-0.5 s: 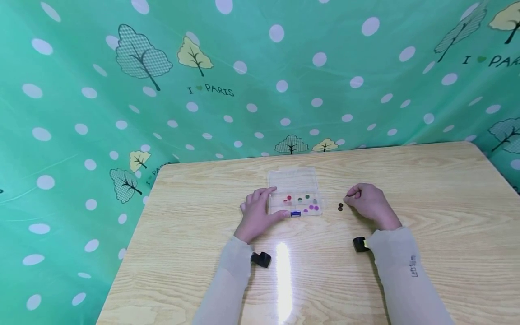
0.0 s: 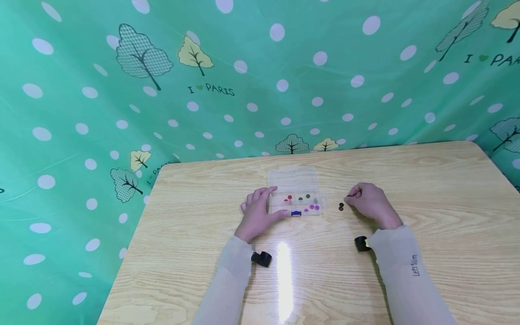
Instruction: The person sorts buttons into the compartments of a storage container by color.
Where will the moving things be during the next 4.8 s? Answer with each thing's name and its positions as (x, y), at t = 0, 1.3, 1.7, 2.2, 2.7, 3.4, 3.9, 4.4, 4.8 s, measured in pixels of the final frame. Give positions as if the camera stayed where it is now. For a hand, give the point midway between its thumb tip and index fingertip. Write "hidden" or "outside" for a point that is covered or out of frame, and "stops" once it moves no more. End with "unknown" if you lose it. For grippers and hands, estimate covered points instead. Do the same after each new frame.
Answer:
right hand: (347, 200) (346, 198) (346, 196) (342, 194) (338, 191) (327, 193) (316, 194) (308, 197) (303, 200)

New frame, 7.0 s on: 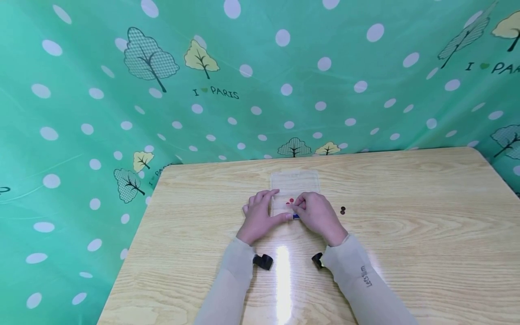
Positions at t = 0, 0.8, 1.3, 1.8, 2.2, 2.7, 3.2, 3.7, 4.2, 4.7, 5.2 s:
right hand: (291, 209) (292, 209) (294, 208) (297, 205) (307, 203) (318, 200) (327, 200) (332, 202) (336, 205) (340, 209) (340, 212)

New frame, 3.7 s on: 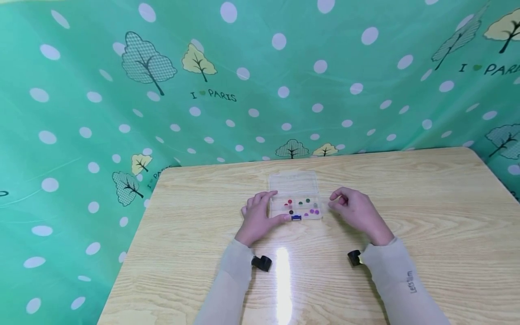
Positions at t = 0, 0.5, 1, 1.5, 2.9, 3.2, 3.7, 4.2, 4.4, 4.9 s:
right hand: (330, 203) (333, 205) (337, 209) (338, 212) stops

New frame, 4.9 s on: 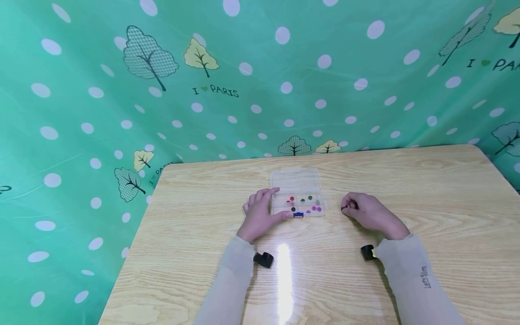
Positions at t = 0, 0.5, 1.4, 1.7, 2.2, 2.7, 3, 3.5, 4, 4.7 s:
black button: (344, 208) (343, 205) (338, 201) (332, 200) (325, 199) (316, 201) (310, 201) (303, 202) (299, 204) (294, 207)
right hand: (341, 211) (341, 208) (336, 204) (331, 202) (324, 202) (314, 205) (308, 204) (301, 205) (296, 207) (293, 208)

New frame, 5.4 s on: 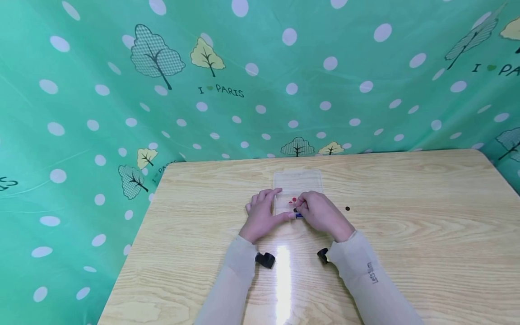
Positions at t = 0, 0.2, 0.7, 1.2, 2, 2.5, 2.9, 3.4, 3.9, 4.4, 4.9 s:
right hand: (295, 209) (295, 209) (296, 209) (296, 209) (301, 209) (310, 208) (319, 206) (328, 204) (335, 203) (339, 205) (342, 208)

